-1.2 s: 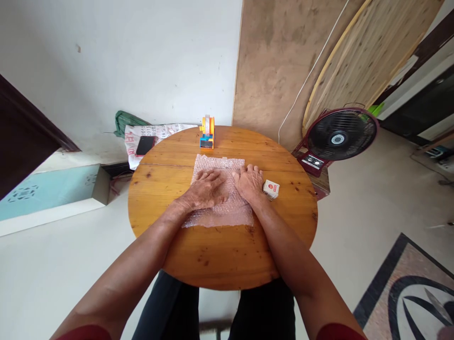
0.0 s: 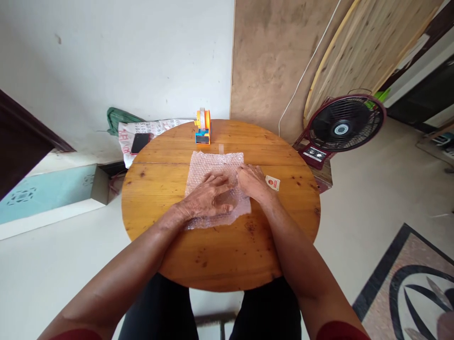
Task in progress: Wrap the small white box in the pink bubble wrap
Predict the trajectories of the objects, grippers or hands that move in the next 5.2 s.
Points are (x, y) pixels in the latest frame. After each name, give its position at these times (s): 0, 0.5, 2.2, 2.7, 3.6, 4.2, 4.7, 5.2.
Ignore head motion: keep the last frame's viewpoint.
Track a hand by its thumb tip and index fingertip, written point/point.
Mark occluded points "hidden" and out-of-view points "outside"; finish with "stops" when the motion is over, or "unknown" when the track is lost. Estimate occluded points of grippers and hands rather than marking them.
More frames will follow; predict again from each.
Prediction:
small white box with red label: (272, 183) (272, 183) (214, 176) (225, 178) (221, 186) stops
left hand: (231, 209)/(236, 186) (232, 217)/(237, 189) (228, 214)/(237, 189) (207, 183)/(215, 183) (209, 183)/(218, 180) stops
right hand: (239, 177)/(237, 177) (238, 172)/(237, 176) (209, 180)/(208, 175) (222, 183)/(220, 175) (225, 196)/(224, 188) (227, 197)/(225, 189) (226, 197)/(224, 188) (230, 192)/(224, 179)

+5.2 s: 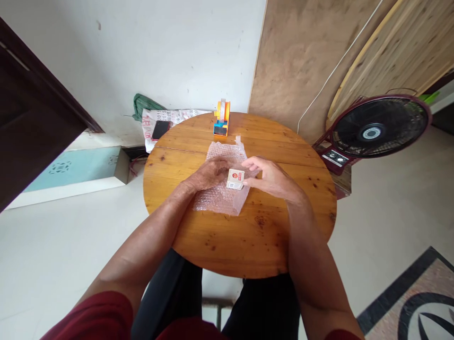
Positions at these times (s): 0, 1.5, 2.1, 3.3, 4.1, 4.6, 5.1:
pink bubble wrap sheet: (224, 179) (231, 170) stops
left hand: (223, 174)/(232, 170) (226, 202)/(227, 189) (235, 174)/(233, 172) (236, 173)/(228, 174) (236, 172)/(228, 174) (237, 172)/(228, 174) (228, 175)/(220, 177)
right hand: (245, 184)/(240, 170) (256, 190)/(254, 197) (248, 178)/(250, 181) (249, 171)/(249, 173) (250, 172)/(245, 171) (241, 182)/(242, 178) (239, 185)/(241, 180)

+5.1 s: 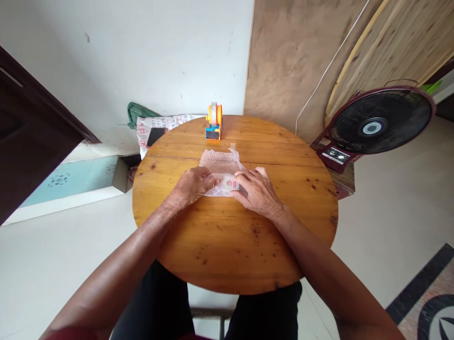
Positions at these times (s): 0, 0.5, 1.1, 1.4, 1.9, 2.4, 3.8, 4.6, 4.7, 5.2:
pink bubble wrap sheet: (222, 174) (222, 175) (222, 174) (224, 174) (225, 174) (226, 175) (233, 170) (238, 175) stops
left hand: (219, 181)/(211, 185) (216, 179)/(200, 181) (224, 186)/(206, 181) (225, 188)/(213, 186) (224, 183)/(219, 184) (227, 177)/(218, 181) (231, 186)/(232, 186) (231, 190)/(237, 184) (232, 191)/(238, 185) (234, 193)/(239, 187)
right hand: (231, 192)/(234, 186) (231, 192)/(232, 186) (231, 192)/(231, 186) (231, 192)/(231, 186) (231, 192)/(232, 187) (231, 191)/(232, 186) (237, 192)/(236, 185) (248, 183)/(248, 183) (247, 185)/(247, 184) (246, 184)/(246, 179)

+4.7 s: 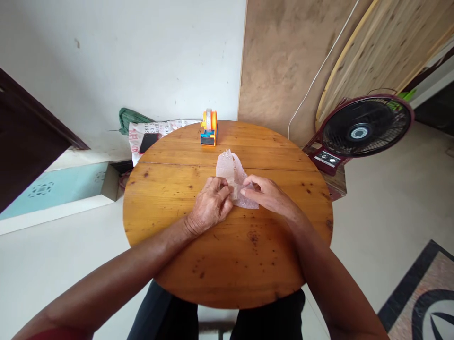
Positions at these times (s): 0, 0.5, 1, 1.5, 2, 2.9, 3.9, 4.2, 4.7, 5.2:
right hand: (243, 191)/(244, 189) (242, 190)/(242, 185) (242, 190)/(243, 190) (238, 184)/(239, 183) (238, 182)/(238, 173) (240, 195)/(233, 177) (248, 188)/(238, 186) (246, 185)/(240, 190) (248, 187)/(239, 184) (243, 187)/(239, 191)

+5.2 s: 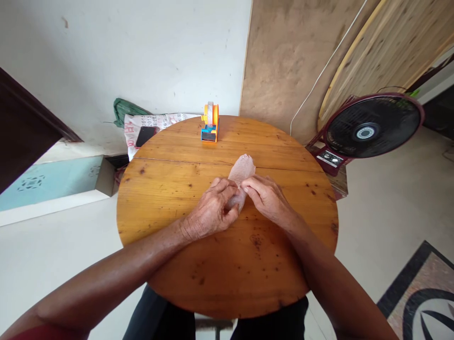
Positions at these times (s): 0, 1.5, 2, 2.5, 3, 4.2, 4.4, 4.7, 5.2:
right hand: (247, 187)/(242, 192) (246, 183)/(238, 185) (241, 179)/(257, 163) (240, 176)/(243, 173) (238, 173)/(241, 173) (236, 176)/(236, 170) (234, 178)/(233, 170) (232, 183)/(235, 178) (235, 181)/(238, 177)

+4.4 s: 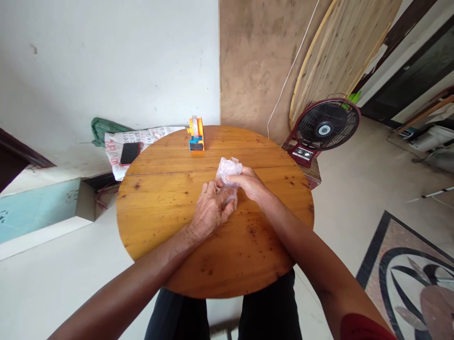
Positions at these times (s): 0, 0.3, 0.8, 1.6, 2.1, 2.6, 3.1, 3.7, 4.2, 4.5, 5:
pink bubble wrap sheet: (228, 179) (229, 182) (230, 181) (229, 182) (225, 187) (226, 197) (224, 200) (224, 200) (224, 201) (229, 188) (228, 186)
left hand: (230, 200)/(235, 191) (230, 200)/(234, 191) (230, 200)/(231, 189) (229, 194)/(228, 191) (229, 194)/(221, 178) (222, 197)/(223, 190) (221, 201)/(222, 198) (215, 206)/(218, 201) unknown
right hand: (226, 179)/(224, 173) (225, 184)/(226, 179) (227, 182)/(229, 179) (228, 185)/(230, 184) (231, 194)/(226, 190) (235, 205)/(226, 192) (234, 205)/(225, 194) (236, 210)/(227, 194) (235, 212)/(228, 191) (232, 197)/(230, 184) (232, 187)/(228, 180)

